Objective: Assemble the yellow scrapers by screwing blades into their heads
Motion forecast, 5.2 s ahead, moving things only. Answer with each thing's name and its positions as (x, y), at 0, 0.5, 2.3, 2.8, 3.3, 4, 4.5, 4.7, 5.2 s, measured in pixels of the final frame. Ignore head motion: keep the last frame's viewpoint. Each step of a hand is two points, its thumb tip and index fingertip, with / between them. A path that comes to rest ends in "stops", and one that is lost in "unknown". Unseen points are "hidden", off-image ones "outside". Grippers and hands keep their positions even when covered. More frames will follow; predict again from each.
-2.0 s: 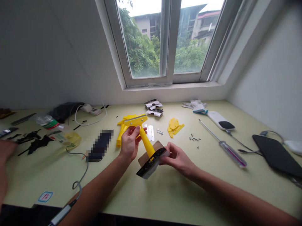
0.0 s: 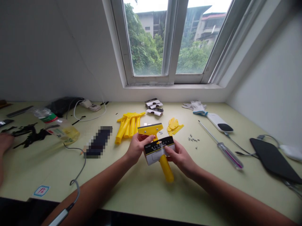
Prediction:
assembled yellow scraper: (161, 155) (179, 165) (185, 114) stops
black and white cardboard sleeve: (159, 150) (167, 141) (178, 106) stops
yellow scraper handle: (122, 130) (122, 130) (122, 130) (122, 130) (128, 124) (136, 118) (142, 125) (148, 141) (155, 152)
metal scraper blade: (151, 131) (151, 131) (151, 131) (151, 131) (151, 131) (155, 130) (158, 129) (174, 126) (171, 134)
left hand: (154, 137)/(154, 133) (152, 137)/(154, 127) (161, 148)/(163, 149) (160, 148)/(162, 149) (132, 126)/(127, 120) (138, 125)/(136, 117) (144, 131)/(141, 124) (149, 138)/(151, 129) (162, 151)/(161, 138)
right hand: (166, 146)/(162, 142) (173, 136)/(177, 128) outside unknown

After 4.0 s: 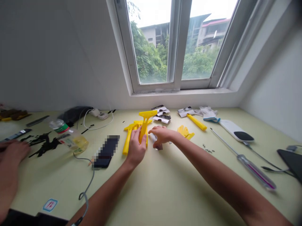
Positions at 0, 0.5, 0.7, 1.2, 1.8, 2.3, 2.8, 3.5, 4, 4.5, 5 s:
yellow scraper handle: (144, 127) (151, 135) (158, 153) (166, 166) (160, 188) (154, 188) (155, 184) stops
metal scraper blade: (163, 139) (167, 139) (185, 136) (183, 145) (172, 158) (168, 155) (163, 150) (160, 146) (160, 147) stops
yellow plastic clamp plate: hidden hidden hidden hidden hidden hidden hidden (185, 140) (185, 139) (185, 136) (175, 139)
left hand: (146, 134)/(144, 126) (153, 142)/(149, 134) (159, 150)/(161, 139) (174, 164)/(172, 150) (172, 158)/(169, 159) (168, 155)/(166, 162) (166, 150)/(163, 158) (161, 146)/(159, 153) (162, 146)/(160, 153) (161, 146)/(161, 153) (163, 148)/(162, 155)
right hand: (153, 148)/(148, 133) (163, 128)/(160, 121) (180, 126)/(178, 121) (172, 138)/(167, 126) (162, 153)/(157, 144) (164, 153)/(165, 154) (202, 143)/(202, 145) (183, 135)/(181, 136) (186, 137)/(182, 138) (189, 133)/(186, 134) (177, 133)/(181, 140)

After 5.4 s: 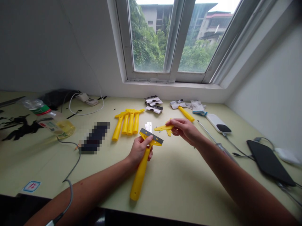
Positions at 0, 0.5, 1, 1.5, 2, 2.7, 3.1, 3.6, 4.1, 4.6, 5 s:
yellow scraper handle: (143, 165) (143, 166) (144, 166) (145, 167) (144, 169) (144, 163) (144, 163) (143, 163) (143, 162) (144, 170) (144, 173)
metal scraper blade: (152, 136) (152, 137) (154, 138) (156, 137) (160, 141) (154, 134) (153, 133) (153, 133) (152, 133) (160, 141) (162, 144)
yellow plastic clamp plate: (164, 128) (158, 136) (163, 136) (156, 141) (158, 144) (152, 136) (151, 136) (152, 137) (151, 136) (158, 145) (159, 147)
left hand: (153, 135)/(152, 141) (154, 137)/(152, 142) (153, 136)/(153, 142) (156, 141)/(155, 143) (159, 143)/(157, 147) (154, 136)/(152, 141) (152, 136)/(151, 139) (152, 136)/(151, 140) (152, 136)/(151, 138) (160, 143)/(158, 145) (162, 146)/(159, 148)
right hand: (169, 121)/(166, 125) (163, 136)/(164, 134) (163, 135)/(162, 137) (157, 138)/(157, 140) (159, 138)/(159, 140) (179, 129)/(177, 131) (163, 130)/(161, 131) (164, 136)/(163, 137) (164, 135)/(163, 138) (159, 140)/(159, 141) (157, 141)/(157, 138)

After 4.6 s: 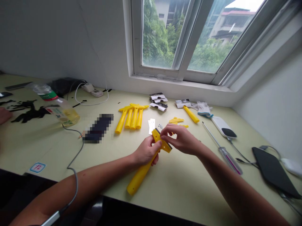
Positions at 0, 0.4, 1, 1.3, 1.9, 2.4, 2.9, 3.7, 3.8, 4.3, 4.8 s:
yellow scraper handle: (145, 164) (145, 167) (144, 161) (155, 147) (157, 147) (155, 142) (154, 143) (147, 150) (147, 150) (147, 151) (147, 153)
metal scraper blade: (164, 138) (165, 142) (169, 144) (169, 142) (169, 142) (167, 136) (166, 138) (159, 121) (159, 122) (161, 125) (162, 127)
yellow plastic clamp plate: (161, 141) (162, 144) (165, 145) (165, 142) (166, 143) (164, 138) (164, 139) (158, 125) (158, 126) (159, 129) (160, 132)
left hand: (163, 140)/(161, 142) (165, 143)/(162, 145) (165, 145)/(163, 137) (160, 150)/(167, 139) (158, 149)/(167, 141) (157, 145)/(164, 139) (157, 145)/(163, 139) (159, 132)/(161, 129) (159, 133)/(161, 131) (160, 135)/(159, 132) (161, 137)/(160, 133)
right hand: (163, 137)/(162, 138) (160, 138)/(161, 134) (160, 137)/(158, 133) (162, 134)/(162, 130) (166, 135)/(162, 130) (198, 134)/(196, 133) (194, 132)/(193, 135) (169, 131)/(168, 132) (168, 131)/(170, 131) (167, 133)/(169, 129) (170, 130)/(168, 131)

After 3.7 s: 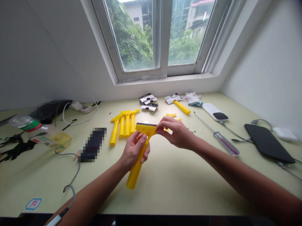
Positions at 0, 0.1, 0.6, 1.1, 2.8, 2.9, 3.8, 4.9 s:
yellow scraper handle: (139, 156) (140, 156) (141, 157) (141, 159) (139, 159) (139, 158) (153, 153) (152, 149)
metal scraper blade: (146, 124) (147, 125) (150, 128) (151, 130) (148, 128) (149, 128) (165, 147) (167, 145)
yellow plastic clamp plate: (146, 129) (147, 129) (149, 132) (150, 134) (148, 133) (148, 132) (162, 150) (163, 145)
purple-handled screwdriver: (217, 135) (217, 135) (217, 135) (217, 135) hidden hidden (167, 130) (165, 128)
left hand: (147, 136)/(150, 132) (148, 136)/(151, 133) (150, 137)/(150, 135) (151, 140)/(150, 136) (148, 137)/(147, 135) (148, 137)/(147, 135) (156, 155)/(161, 146) (157, 151)/(161, 143)

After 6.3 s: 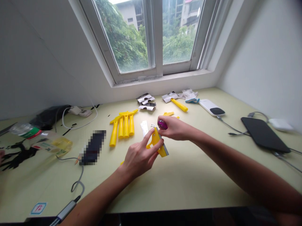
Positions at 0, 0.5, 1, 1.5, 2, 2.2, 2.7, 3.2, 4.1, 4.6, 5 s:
right hand: (161, 131)/(163, 128) (161, 131)/(163, 128) (161, 131)/(164, 128) (163, 131)/(165, 128) (163, 132)/(165, 128) (163, 131)/(165, 128) (162, 134)/(160, 134) (162, 135)/(159, 132) (163, 135)/(164, 131) stops

